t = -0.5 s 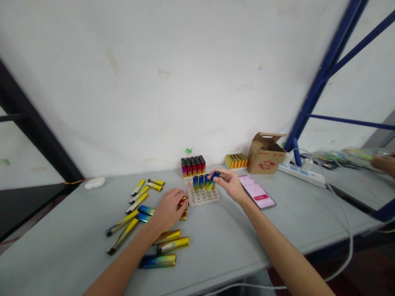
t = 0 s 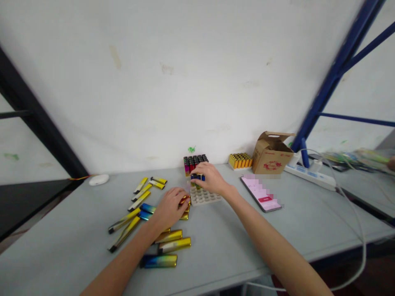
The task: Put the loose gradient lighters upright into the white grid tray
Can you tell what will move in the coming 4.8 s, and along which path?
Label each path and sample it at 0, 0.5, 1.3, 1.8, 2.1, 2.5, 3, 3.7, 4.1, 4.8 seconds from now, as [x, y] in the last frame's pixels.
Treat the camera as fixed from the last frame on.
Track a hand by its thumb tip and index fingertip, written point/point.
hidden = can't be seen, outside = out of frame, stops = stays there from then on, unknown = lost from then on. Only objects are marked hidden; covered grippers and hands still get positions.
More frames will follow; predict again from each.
pink-yellow gradient lighter: hidden hidden hidden hidden [175, 195] [177, 192] [191, 196] [220, 179] [222, 184] [221, 185]
left hand: [188, 200]/[189, 200] [184, 196]/[185, 199] [181, 197]/[184, 192] [172, 196]/[179, 186] [172, 196]/[179, 187] [176, 191]/[176, 189] [190, 195]/[189, 190] [185, 195]/[188, 193] [189, 203]/[191, 201] [189, 201]/[190, 204]
right hand: [191, 182]/[190, 179] [191, 182]/[190, 177] [222, 174]/[218, 169] [220, 177]/[216, 176] [219, 178]/[214, 178] [224, 176]/[223, 167] [191, 205]/[188, 196] [219, 176]/[216, 182] [222, 174]/[223, 189] [220, 177]/[221, 187]

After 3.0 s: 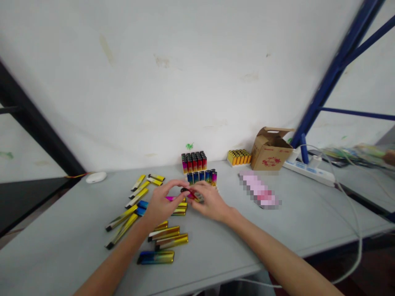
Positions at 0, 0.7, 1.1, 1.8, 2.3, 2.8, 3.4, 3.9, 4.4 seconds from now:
pink-yellow gradient lighter: [189, 193] [218, 176] [220, 181] [219, 182] [213, 183] [217, 175] [211, 180] [210, 180] [208, 180]
left hand: [187, 192]/[186, 187] [183, 192]/[186, 190] [187, 200]/[189, 198] [187, 198]/[188, 200] [186, 197]/[186, 200] [184, 195]/[185, 199] [183, 194]/[186, 190] [184, 195]/[186, 193] [180, 199]/[181, 191]
right hand: [189, 202]/[186, 193] [217, 172]/[214, 178] [219, 171]/[221, 186] [218, 174]/[219, 184] [215, 175]/[208, 179] [219, 168]/[212, 170] [210, 182]/[206, 177] [214, 179]/[208, 175] [216, 179]/[211, 172]

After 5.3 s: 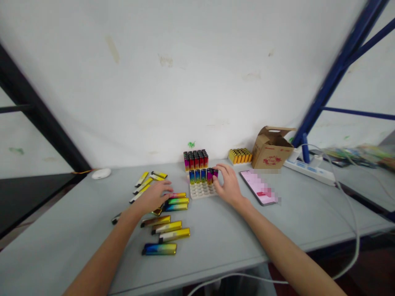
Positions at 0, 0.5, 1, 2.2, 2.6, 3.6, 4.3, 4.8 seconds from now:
pink-yellow gradient lighter: [177, 196] [170, 185] [188, 182] [217, 177] [215, 180] [213, 181] [209, 186] [214, 182]
left hand: [173, 193]/[174, 193] [169, 184]/[170, 184] [185, 183]/[183, 177] [182, 183]/[184, 179] [182, 183]/[183, 180] [185, 189]/[187, 184] stops
right hand: [216, 177]/[214, 168] [217, 176]/[214, 168] [193, 193]/[192, 178] [218, 167]/[221, 181] [215, 168]/[217, 184] [217, 166]/[212, 182] [210, 173]/[206, 190] [211, 172]/[214, 186]

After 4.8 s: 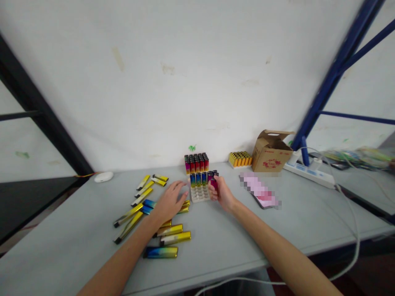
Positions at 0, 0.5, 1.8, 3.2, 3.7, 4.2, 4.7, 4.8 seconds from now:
green-yellow gradient lighter: [185, 204] [185, 204] [185, 204] [185, 204] [179, 198] [191, 192] [175, 186] [174, 187]
left hand: [187, 192]/[188, 185] [187, 192]/[187, 187] [187, 192]/[188, 184] [183, 203]/[183, 198] [179, 200]/[181, 197] [193, 196]/[191, 181] [178, 185]/[176, 176] [177, 186]/[176, 179]
right hand: [211, 176]/[214, 190] [210, 181]/[212, 192] [207, 183]/[205, 179] [213, 182]/[208, 174] [210, 186]/[206, 181] [197, 199]/[196, 195] [202, 198]/[197, 193] [202, 197]/[198, 193]

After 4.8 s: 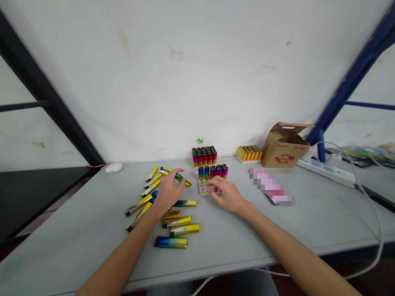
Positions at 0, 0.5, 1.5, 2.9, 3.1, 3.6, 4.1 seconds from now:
blue-yellow gradient lighter: [171, 243] [171, 243] [171, 243] [190, 214] [190, 214] [187, 217] [209, 177]
silver-yellow gradient lighter: [185, 229] [185, 229] [185, 226] [188, 207] [187, 207] [185, 208] [193, 203]
silver-yellow gradient lighter: [178, 222] [178, 222] [178, 218] [185, 201] [187, 202] [185, 203] hidden
left hand: [184, 179]/[184, 172] [183, 180]/[184, 178] [168, 176]/[174, 174] [177, 176]/[177, 175] [190, 188]/[190, 184] [189, 185]/[191, 185] [199, 207]/[197, 183]
right hand: [210, 190]/[206, 186] [196, 212]/[191, 205] [191, 233]/[183, 221] [196, 220]/[192, 216] [197, 218]/[193, 209] [190, 225]/[191, 214] [215, 173]/[209, 177]

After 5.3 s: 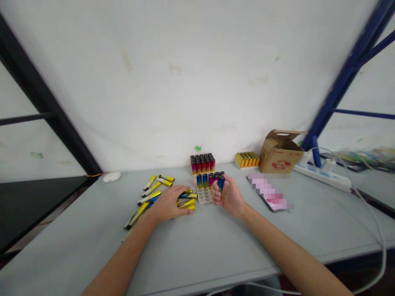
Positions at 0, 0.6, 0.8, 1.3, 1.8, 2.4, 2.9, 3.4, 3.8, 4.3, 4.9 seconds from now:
blue-yellow gradient lighter: [220, 186] [216, 189] [221, 188] [224, 188] [227, 185] [226, 183] [221, 182] [208, 178] [207, 180] [207, 180] hidden
left hand: [193, 213]/[191, 191] [193, 206]/[191, 192] [192, 201]/[191, 191] [193, 202]/[191, 191] [192, 201]/[189, 187] [192, 200]/[189, 186] [176, 187]/[181, 183] [182, 196]/[183, 196] [184, 197]/[183, 195] [186, 198]/[185, 195] [183, 193]/[184, 193]
right hand: [222, 173]/[218, 189] [216, 177]/[211, 185] [223, 173]/[216, 187] [222, 177]/[223, 193] [225, 176]/[227, 188] [228, 172]/[223, 183] [218, 182]/[215, 177] [207, 178]/[205, 171] [207, 181]/[206, 175] [209, 181]/[205, 174] [205, 189]/[200, 187]

